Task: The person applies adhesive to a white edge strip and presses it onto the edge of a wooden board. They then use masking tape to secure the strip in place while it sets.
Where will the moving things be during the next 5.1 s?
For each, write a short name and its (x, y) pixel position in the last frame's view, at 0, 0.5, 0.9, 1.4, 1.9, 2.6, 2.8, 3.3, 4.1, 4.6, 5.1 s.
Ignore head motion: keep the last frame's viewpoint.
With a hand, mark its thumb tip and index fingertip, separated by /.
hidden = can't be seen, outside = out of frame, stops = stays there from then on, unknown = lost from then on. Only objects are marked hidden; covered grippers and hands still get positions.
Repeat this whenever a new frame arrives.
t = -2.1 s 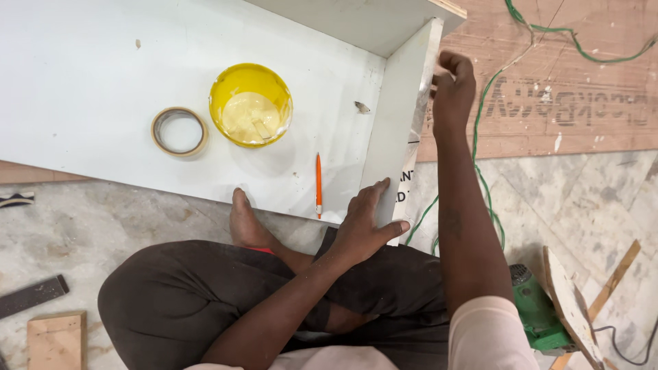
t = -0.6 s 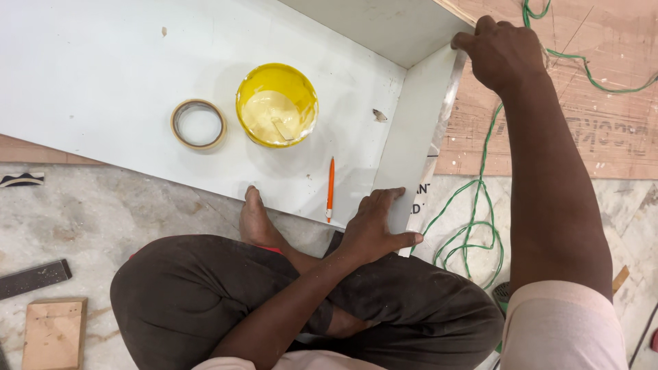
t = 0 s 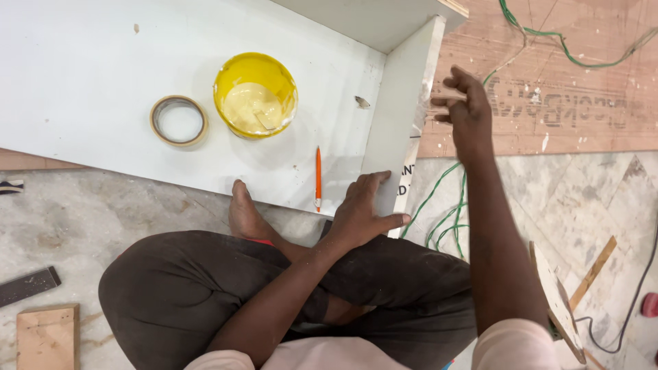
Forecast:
white edge strip with black print: (417, 125) (410, 123) (406, 123) (414, 118) (428, 131) stops
left hand: (408, 220)/(384, 174) (414, 128)/(403, 81) (402, 120)/(407, 88) (383, 160)/(389, 148) (379, 228)/(383, 204) (380, 233)/(396, 220) (376, 235)/(397, 219) (383, 235)/(381, 205) (387, 248)/(385, 211) (380, 239)/(388, 206) (382, 242)/(389, 210)
right hand: (456, 105)/(455, 71) (425, 139)/(444, 110) (424, 136)/(442, 104) (426, 160)/(434, 128) (408, 232)/(410, 213) (403, 230)/(406, 209) (402, 229)/(405, 210) (403, 229)/(403, 210) (395, 233)/(394, 209) (395, 233)/(395, 209) (397, 232)/(400, 210)

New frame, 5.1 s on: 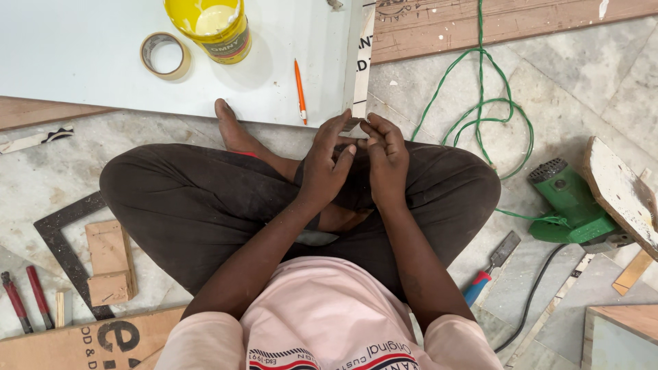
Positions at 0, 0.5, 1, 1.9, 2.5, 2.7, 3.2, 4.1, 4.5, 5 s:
white edge strip with black print: (368, 16) (370, 20) (366, 21) (350, 21) (349, 22) (351, 22) (348, 19) (351, 25) (352, 27) (347, 19)
left hand: (353, 149)/(348, 111) (334, 146)/(352, 117) (334, 140)/(353, 114) (323, 132)/(341, 104) (320, 125)/(342, 111) (320, 125)/(341, 114) (324, 127)/(346, 107) (325, 131)/(343, 111) (325, 132)/(343, 111) (324, 135)/(332, 113)
right hand: (373, 139)/(372, 117) (374, 136)/(373, 117) (372, 141)/(371, 120) (328, 164)/(356, 128) (308, 161)/(350, 128) (312, 167)/(353, 134) (337, 164)/(363, 132) (344, 161)/(365, 131) (345, 162)/(366, 127) (360, 135)/(367, 122)

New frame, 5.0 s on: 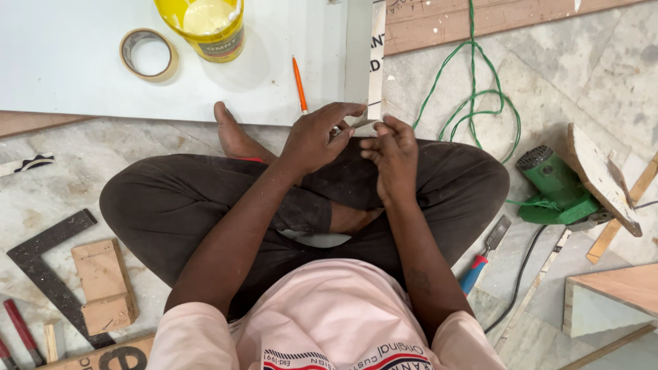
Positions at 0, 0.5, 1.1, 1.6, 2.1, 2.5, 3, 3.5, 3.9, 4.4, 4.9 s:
white edge strip with black print: (378, 14) (379, 6) (379, 6) (379, 6) (380, 6) (381, 10) (381, 1) (378, 8) (380, 4) (386, 5) (385, 2)
left hand: (351, 131)/(360, 109) (338, 113)/(323, 133) (332, 104)/(318, 124) (329, 109)/(319, 127) (378, 111)/(348, 71) (384, 75)/(354, 52) (379, 77)/(354, 53) (378, 64)/(354, 36) (383, 20)/(359, 1) outside outside
right hand: (381, 130)/(384, 117) (420, 122)/(405, 145) (424, 118)/(408, 145) (425, 115)/(416, 138) (410, 120)/(408, 109) (390, 132)/(393, 107) (395, 121)/(394, 108) (367, 85)/(374, 70) (366, 83)/(376, 69) (373, 84)/(384, 71) (372, 85)/(384, 73)

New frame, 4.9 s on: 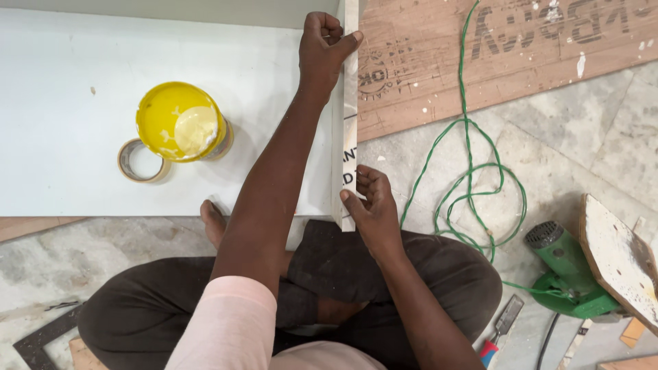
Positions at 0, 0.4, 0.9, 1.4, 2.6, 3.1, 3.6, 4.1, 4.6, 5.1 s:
left hand: (358, 37)/(337, 26) (359, 1)/outside outside outside (338, 47)/(328, 46) (331, 35)/(314, 14) (344, 28)/outside (343, 21)/outside outside outside
right hand: (343, 191)/(360, 168) (341, 193)/(358, 170) (340, 190)/(356, 169) (337, 192)/(355, 167) (334, 190)/(352, 163) (331, 193)/(351, 163) (332, 193)/(351, 161) (331, 196)/(348, 164) (331, 193)/(348, 162) (333, 188)/(351, 157)

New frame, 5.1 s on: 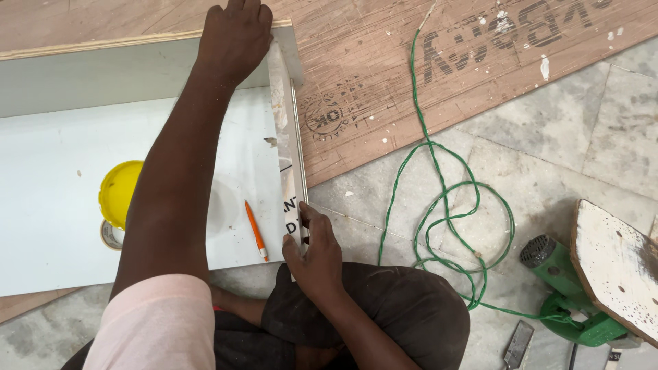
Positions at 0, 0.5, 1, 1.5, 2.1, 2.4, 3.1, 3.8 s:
white edge strip with black print: (284, 156) (285, 160) (283, 161) (285, 157) (290, 163) (288, 161) (293, 156) (303, 165)
left hand: (269, 35)/(256, 24) (233, 31)/(233, 30) (255, 49)/(245, 57) (267, 40)/(250, 43) (280, 100)/(261, 105) (275, 126)/(268, 123) (272, 36)/(275, 58) (300, 135)/(292, 126)
right hand: (289, 239)/(305, 204) (288, 240)/(307, 205) (286, 240)/(307, 205) (289, 237)/(310, 204) (293, 237)/(319, 198) (290, 235)/(316, 200) (296, 236)/(318, 198) (300, 236)/(323, 203)

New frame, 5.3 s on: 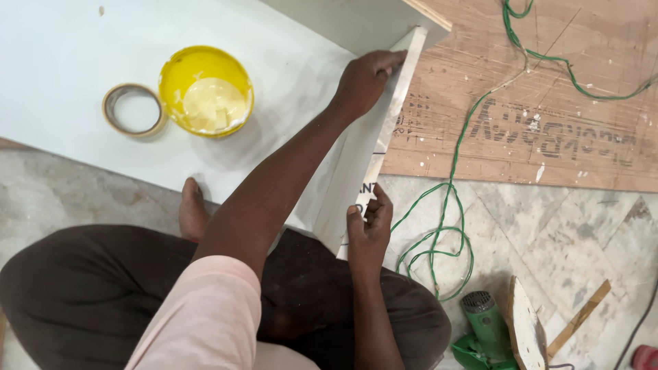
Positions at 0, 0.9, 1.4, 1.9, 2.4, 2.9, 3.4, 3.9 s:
white edge strip with black print: (381, 144) (396, 143) (398, 135) (400, 139) (406, 140) (403, 138) (404, 142) (398, 143)
left hand: (386, 72)/(403, 52) (421, 54)/(411, 21) (343, 193)/(350, 192) (374, 226)/(358, 201) (375, 226)/(359, 203) (375, 221)/(360, 196) (394, 115)/(387, 82) (399, 114)/(395, 72)
right hand: (353, 208)/(374, 187) (366, 203)/(387, 186) (378, 194)/(389, 178) (394, 140)/(409, 135) (425, 45)/(423, 61) (412, 87)/(412, 84) (431, 128)/(441, 87) (432, 83)/(424, 45)

